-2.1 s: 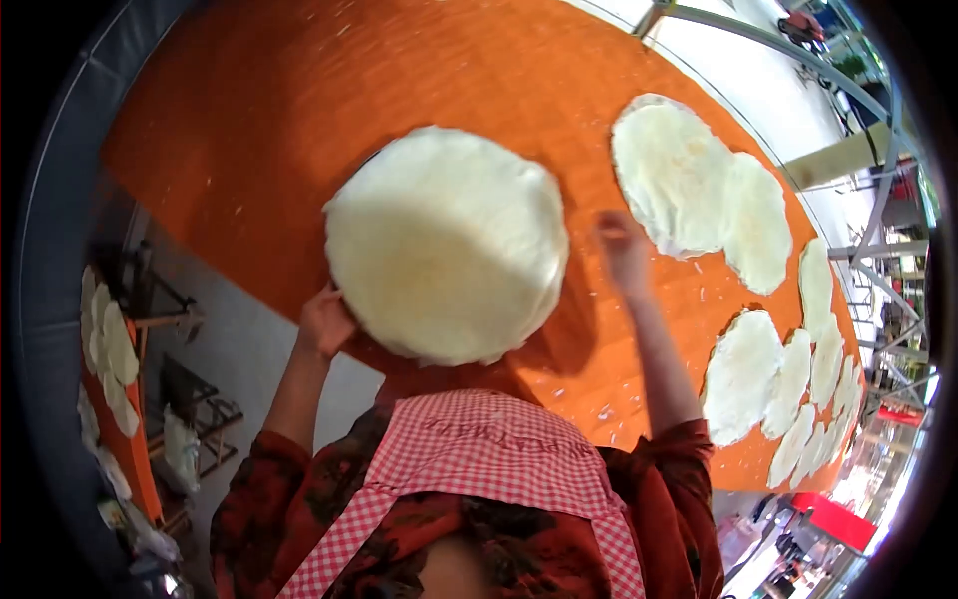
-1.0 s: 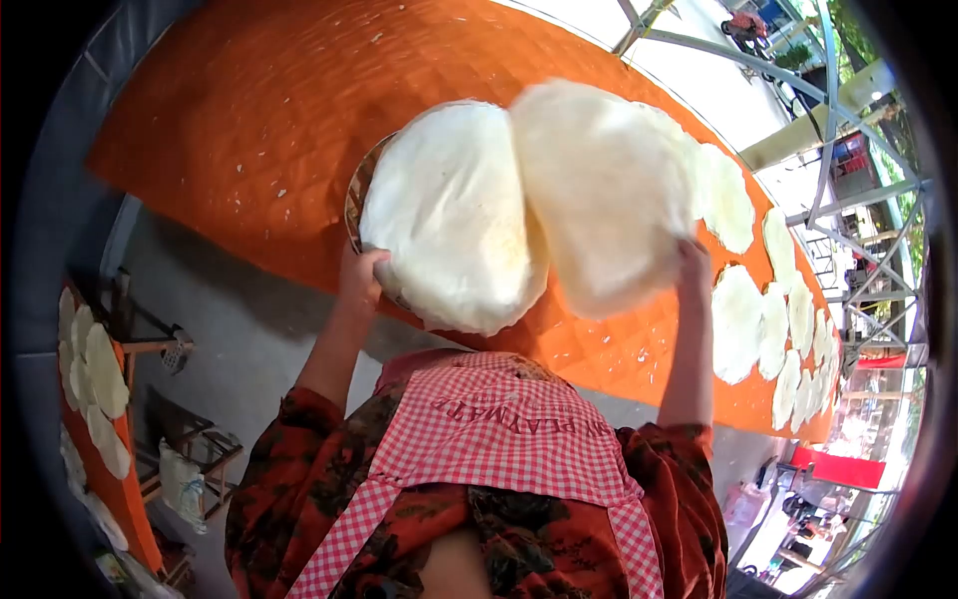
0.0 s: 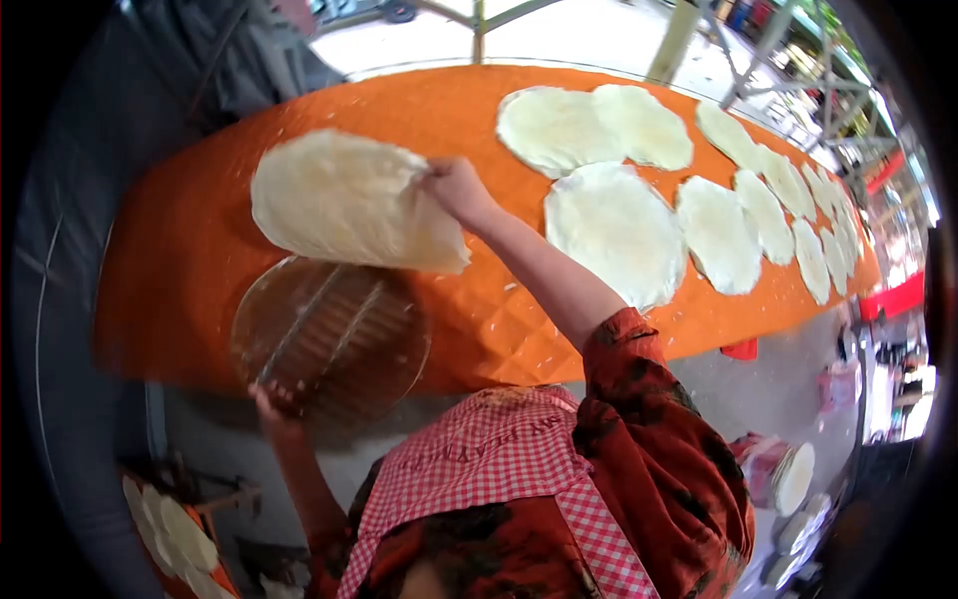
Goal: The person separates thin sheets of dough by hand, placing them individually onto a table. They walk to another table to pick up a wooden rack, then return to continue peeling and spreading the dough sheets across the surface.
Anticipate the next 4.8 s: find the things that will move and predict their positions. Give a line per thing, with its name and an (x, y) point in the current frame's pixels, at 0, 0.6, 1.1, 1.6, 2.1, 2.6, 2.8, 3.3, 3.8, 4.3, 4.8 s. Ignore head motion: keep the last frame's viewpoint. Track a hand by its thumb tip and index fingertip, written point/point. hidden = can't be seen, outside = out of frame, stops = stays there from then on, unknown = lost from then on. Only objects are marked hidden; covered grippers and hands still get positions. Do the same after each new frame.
round slatted rack: (329, 341) (391, 204) (812, 305) (856, 363) (864, 373) (881, 349) (882, 344) (882, 291) (873, 258) stops
stack of round dough sheets: (353, 201) (573, 206) hidden hidden hidden hidden hidden hidden hidden hidden hidden
left hand: (251, 385)/(271, 385) (435, 284)/(455, 286) (830, 289)/(827, 300) (855, 324)/(854, 332) (864, 319)/(863, 319) (875, 311)/(873, 311) (881, 308)/(880, 308) (874, 285)/(873, 285) (873, 273)/(872, 272) (874, 280)/(874, 280) (875, 254)/(873, 252)
right hand: (415, 193)/(413, 195) (639, 366)/(628, 368) (829, 393)/(822, 374) (859, 402)/(854, 403) (865, 393)/(864, 392) (881, 367)/(881, 365) (882, 361)/(883, 360) (886, 305)/(886, 304) (879, 268)/(877, 268) (868, 247)/(866, 248) (869, 222)/(869, 221)

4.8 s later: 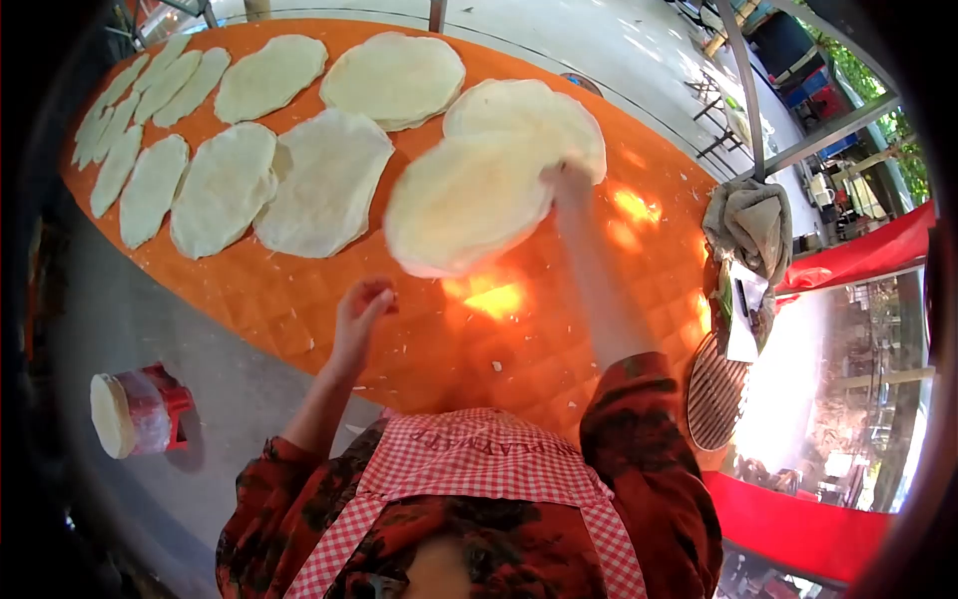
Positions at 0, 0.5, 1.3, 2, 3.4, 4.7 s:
thin round dough sheet: (472, 202) (460, 288) (484, 297) (663, 362) stops
thin round dough sheet: hidden hidden hidden (491, 306) (697, 289) (697, 289)
thin round dough sheet: (527, 123) (527, 123) (527, 123) (527, 123) (528, 91) (552, 179)
left hand: (385, 295)/(389, 284) (381, 293)/(417, 286) (422, 324)/(422, 318) (439, 301)/(448, 288) (435, 259)/(450, 254) (417, 307)/(417, 302)
right hand: (540, 178)/(544, 175) (409, 342)/(428, 313) (483, 312)/(479, 317) (489, 354)/(497, 329) (544, 111)/(539, 102) (617, 169)/(615, 169)

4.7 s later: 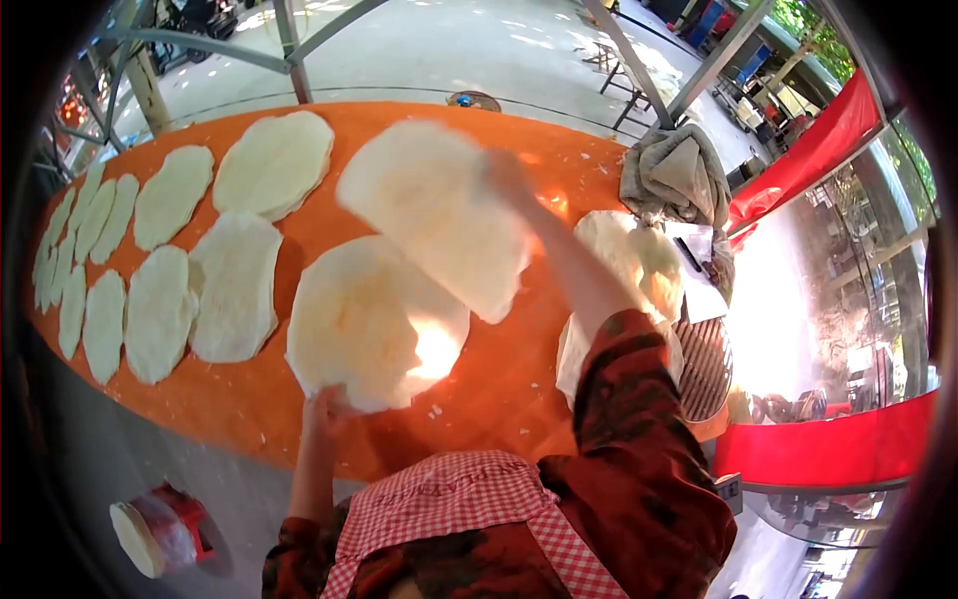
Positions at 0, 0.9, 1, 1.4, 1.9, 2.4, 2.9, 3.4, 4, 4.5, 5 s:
thin round dough sheet: (434, 214) (580, 168) stops
thin round dough sheet: (377, 322) (374, 321) (382, 309) (384, 274) (541, 249) stops
thin round dough sheet: (272, 165) (272, 165) (272, 165) (272, 165) (272, 165) (272, 165) (240, 264) (267, 326) (283, 325) (355, 208) (479, 142)
left hand: (334, 385)/(334, 379) (341, 391)/(346, 383) (344, 396)/(348, 389) (296, 372)/(303, 359) (303, 362)/(295, 352) (303, 359)/(296, 347) (173, 341)/(195, 320) (201, 358)/(220, 345) (207, 353)/(229, 346) (221, 388)/(221, 369) (211, 363)/(219, 355)
right hand: (485, 181)/(485, 182) (370, 331)/(370, 329) (363, 380)/(360, 361) (394, 284)/(398, 271) (432, 225)/(435, 218) (302, 136)/(307, 135) (199, 332)/(197, 318) (220, 368)/(233, 353) (229, 357)/(235, 354) (331, 142)/(338, 146) (261, 344)/(267, 324)

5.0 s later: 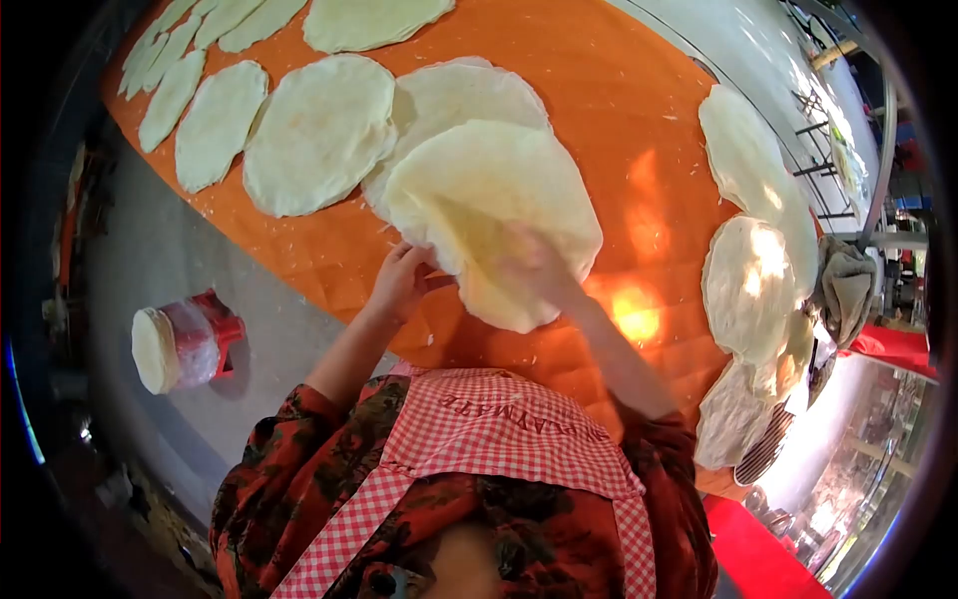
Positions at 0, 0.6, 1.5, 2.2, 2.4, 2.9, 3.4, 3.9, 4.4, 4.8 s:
thin round dough sheet: (494, 222) (502, 204) (667, 420) (667, 420) (667, 420) hidden hidden hidden hidden hidden
thin round dough sheet: hidden hidden (567, 230) (654, 300) stops
thin round dough sheet: (457, 112) (457, 112) (457, 112) (457, 112) (451, 148) (663, 91) (686, 151) hidden hidden hidden
thin round dough sheet: (374, 19) (374, 19) (374, 19) (374, 19) (374, 19) (374, 19) (374, 19) outside (354, 162) (356, 167)
left hand: (427, 247)/(440, 238) (394, 241)/(404, 226) (654, 348)/(666, 334) (405, 317)/(410, 312) (357, 278)/(361, 273) (350, 218)/(349, 214) (367, 219)/(361, 211) (358, 218)/(350, 213) (295, 176)/(324, 170) (293, 179)/(329, 182)
right hand: (514, 254)/(520, 228) (532, 232)/(531, 230) (633, 349)/(633, 338) (533, 251)/(537, 249) (505, 177)/(512, 180) (765, 158)/(770, 159) (420, 23)/(427, 31) outside (290, 204)/(307, 184) (298, 198)/(308, 197)

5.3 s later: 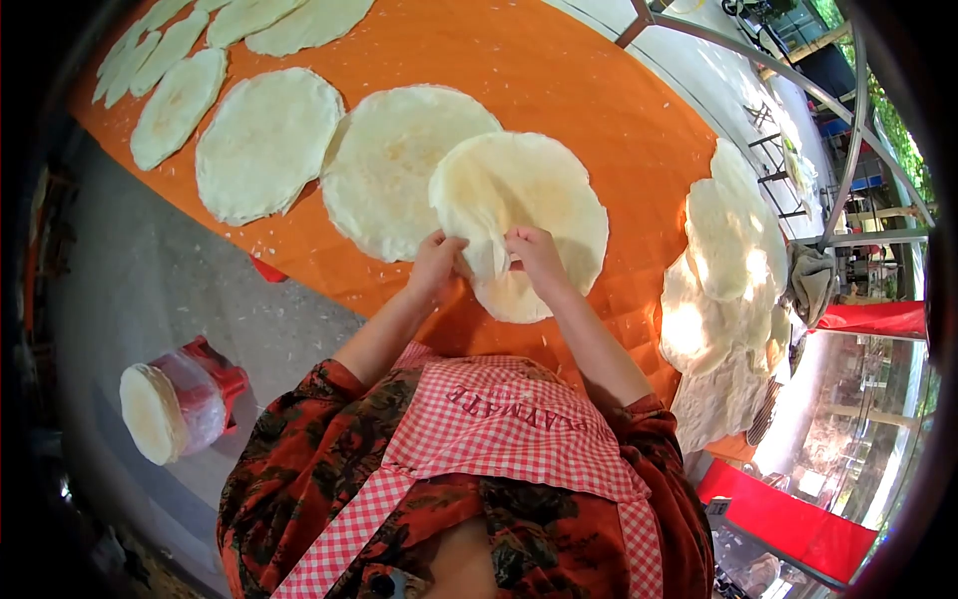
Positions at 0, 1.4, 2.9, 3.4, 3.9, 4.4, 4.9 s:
thin round dough sheet: (519, 222) (697, 118) (685, 139) stops
thin round dough sheet: hidden (514, 227) (716, 246) stops
thin round dough sheet: hidden hidden (515, 238) (615, 368) (643, 387) stops
thin round dough sheet: hidden hidden hidden (500, 276) (508, 288) (614, 251) (636, 280)
left hand: (464, 238)/(469, 238) (422, 249)/(439, 237) (445, 212)/(442, 221) (410, 238)/(410, 232) (431, 243)/(433, 230) (659, 262)/(660, 248) (509, 259)/(528, 265)
right hand: (501, 241)/(503, 250) (721, 178)/(721, 176) (495, 207)/(491, 210) (670, 417)/(665, 414) (698, 407)/(705, 406) (684, 287)/(683, 266) (693, 264)/(687, 250)

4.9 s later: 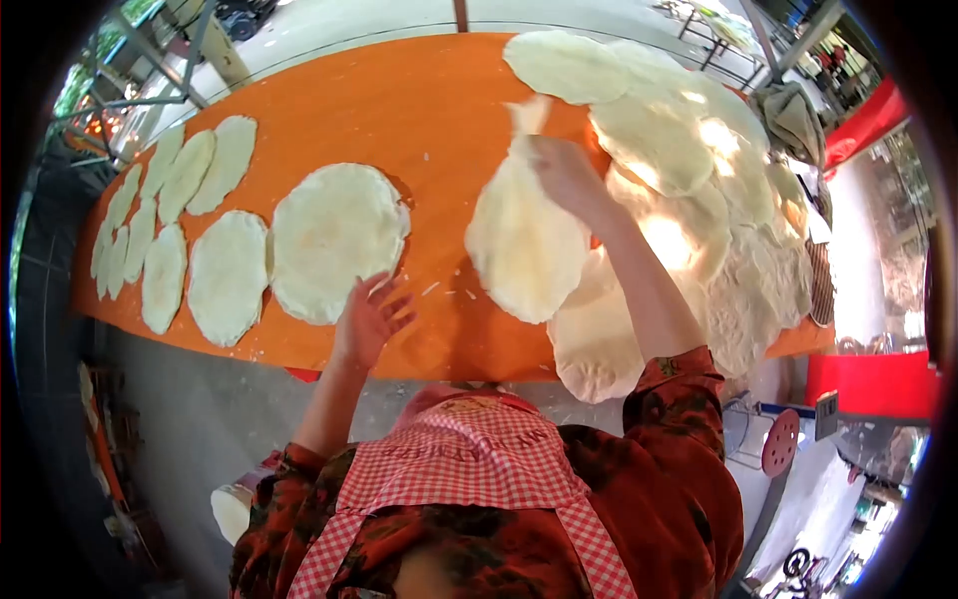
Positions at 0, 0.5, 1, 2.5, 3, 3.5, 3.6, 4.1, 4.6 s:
thin round dough sheet: (527, 228) (344, 287) (350, 280) (544, 231) (524, 221) (542, 257) (526, 249) (541, 187) (541, 187)
stack of round dough sheets: (338, 243) (338, 243) (338, 243) (338, 243) (338, 243) (338, 243) (338, 243) (338, 243) (288, 224)
left hand: (357, 280)/(387, 275) (274, 300)/(304, 278) (293, 307)/(305, 292) (279, 333)/(282, 326) (284, 316)/(288, 309) (283, 316)/(288, 309) (283, 323)/(288, 317) (282, 326)/(286, 319) (258, 295)/(269, 289)
right hand: (537, 177)/(527, 168) (323, 341)/(322, 310) (312, 303)/(315, 297) (562, 189)/(577, 176) (515, 267)/(510, 258) (598, 225)/(607, 221) (575, 202)/(579, 198) (579, 155)/(584, 152) (302, 170)/(310, 164)

